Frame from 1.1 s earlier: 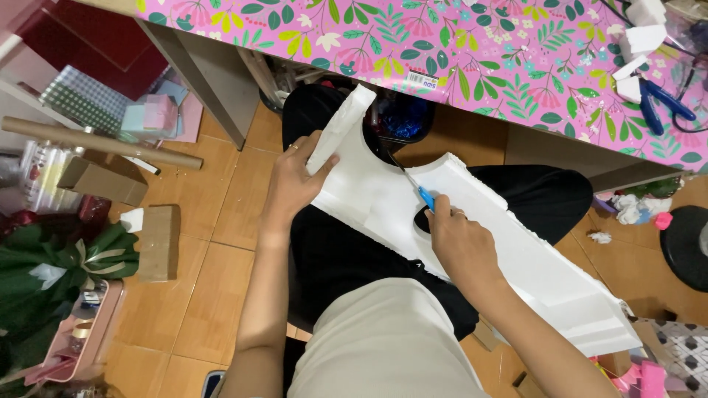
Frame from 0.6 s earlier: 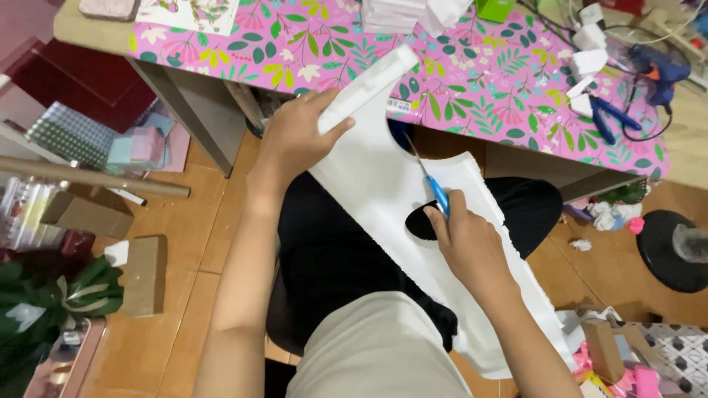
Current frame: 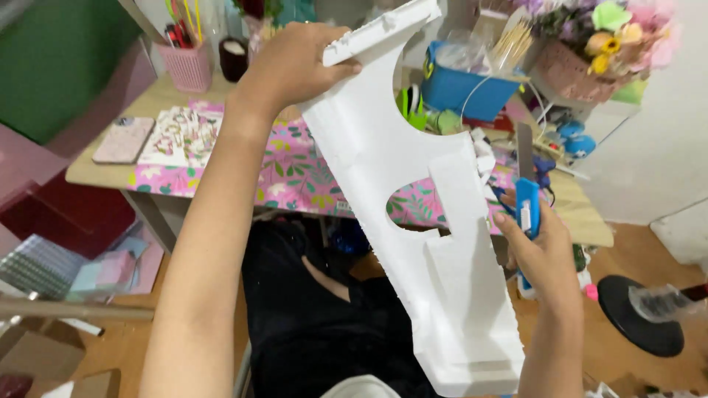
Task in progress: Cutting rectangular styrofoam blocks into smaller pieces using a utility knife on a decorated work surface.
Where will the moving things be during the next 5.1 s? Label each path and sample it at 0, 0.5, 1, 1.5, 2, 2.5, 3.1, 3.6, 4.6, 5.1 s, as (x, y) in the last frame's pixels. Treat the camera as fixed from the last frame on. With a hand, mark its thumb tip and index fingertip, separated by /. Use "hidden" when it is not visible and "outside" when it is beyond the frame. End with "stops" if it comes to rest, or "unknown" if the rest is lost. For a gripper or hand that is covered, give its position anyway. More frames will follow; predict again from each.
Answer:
large white styrofoam piece with cutouts: (415, 238) (418, 125) (444, 123) (416, 127) (391, 149) (395, 157) (407, 158) (406, 160) (399, 159) (399, 160)
blue utility knife: (528, 207) (489, 171) (516, 176) (511, 186) (486, 207) (464, 240) (459, 217) (444, 173) (438, 153) (437, 158)
left hand: (348, 72)/(354, 40) outside (410, 122)/(373, 77) (379, 121)/(376, 116) (363, 144)/(350, 128) (364, 156)/(358, 145) (371, 155)/(368, 148) stops
right hand: (498, 218)/(507, 200) (460, 173)/(471, 182) (489, 171)/(496, 164) (506, 182)/(495, 171) (490, 203)/(473, 191) (464, 235)/(451, 234) (453, 220)/(449, 222) (436, 175)/(437, 177) (434, 154)/(437, 154) (430, 162)/(434, 164)

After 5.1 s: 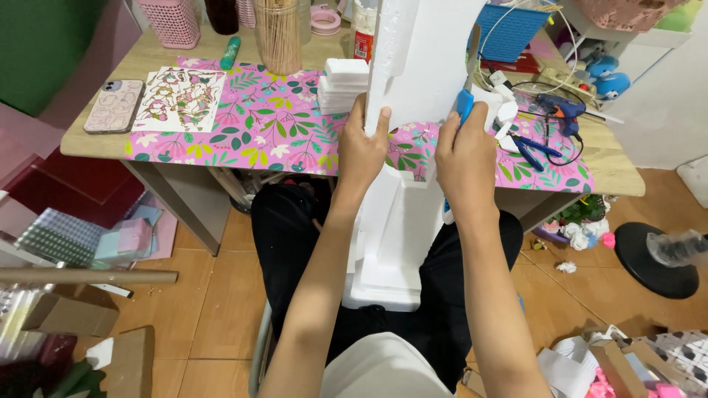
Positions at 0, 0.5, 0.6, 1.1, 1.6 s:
blue utility knife: (464, 111) (458, 126) (459, 129) (449, 151) (432, 174)
right hand: (456, 115)/(459, 119) (453, 132)/(452, 137) (452, 134)/(452, 142) (442, 151)/(440, 161) (426, 175)/(425, 184)

